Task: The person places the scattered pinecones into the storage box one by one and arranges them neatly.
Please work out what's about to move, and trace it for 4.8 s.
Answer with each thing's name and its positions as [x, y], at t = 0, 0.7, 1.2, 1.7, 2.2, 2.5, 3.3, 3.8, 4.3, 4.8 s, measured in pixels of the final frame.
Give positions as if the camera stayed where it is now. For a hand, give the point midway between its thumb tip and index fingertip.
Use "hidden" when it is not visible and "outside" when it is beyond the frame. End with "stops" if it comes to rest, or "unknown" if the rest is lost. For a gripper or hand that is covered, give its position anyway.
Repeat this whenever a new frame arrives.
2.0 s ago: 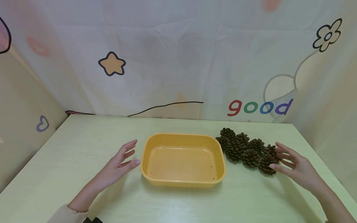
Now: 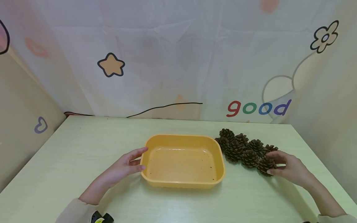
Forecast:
brown pinecone: [266, 166] [267, 167] [271, 169] [273, 165] [259, 162] [249, 160] [221, 157] [206, 157] [193, 157] [180, 159]
right hand: [262, 160] [262, 161] [265, 162] [269, 160] [257, 156] [247, 154] [220, 150] [206, 150] [194, 150] [181, 153]

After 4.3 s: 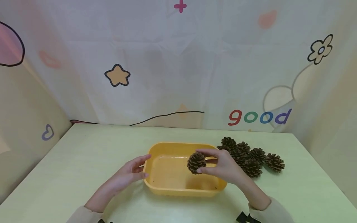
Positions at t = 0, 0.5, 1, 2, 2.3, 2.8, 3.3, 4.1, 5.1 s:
brown pinecone: [196, 164] [183, 165] [170, 169] [160, 175] [158, 177] stops
right hand: [197, 157] [184, 160] [171, 163] [161, 169] [160, 172] [160, 174] [160, 174] [163, 169] [207, 156]

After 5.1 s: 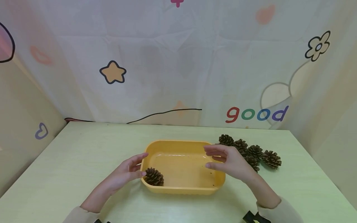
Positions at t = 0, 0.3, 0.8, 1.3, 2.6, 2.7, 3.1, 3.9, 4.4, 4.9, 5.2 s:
right hand: [205, 154] [217, 152] [234, 151] [249, 151] [246, 158] [246, 158] [246, 159] [246, 161] [247, 162] [248, 161] [247, 158]

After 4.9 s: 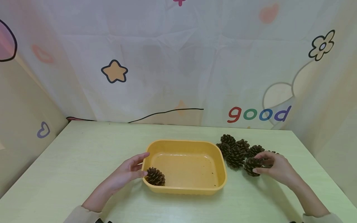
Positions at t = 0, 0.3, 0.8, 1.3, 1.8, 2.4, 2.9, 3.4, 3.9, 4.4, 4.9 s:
brown pinecone: [253, 167] [251, 165] [246, 163] [236, 161] [222, 161] [205, 165] [191, 169] [182, 174] [176, 175] [174, 177] [174, 177]
right hand: [250, 161] [249, 159] [245, 156] [236, 154] [223, 155] [205, 160] [192, 163] [183, 168] [177, 169] [174, 170] [174, 172]

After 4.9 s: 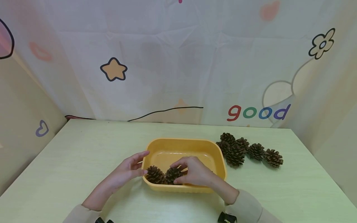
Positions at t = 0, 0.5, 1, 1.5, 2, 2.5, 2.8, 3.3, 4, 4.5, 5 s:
right hand: [174, 170] [174, 171] [173, 171] [176, 168] [186, 164] [198, 157] [208, 154] [222, 150] [235, 146] stops

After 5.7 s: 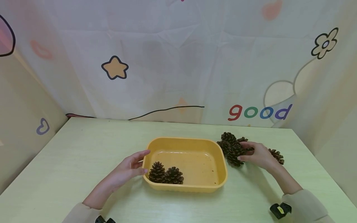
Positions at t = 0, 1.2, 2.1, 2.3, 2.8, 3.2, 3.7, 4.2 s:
large brown pinecone: [235, 155] [234, 157] [238, 159] [239, 158] [240, 157] [235, 155] [225, 157] [211, 161]
right hand: [236, 148] [234, 151] [237, 154] [237, 153] [239, 149] [236, 148] [225, 151] [213, 154]

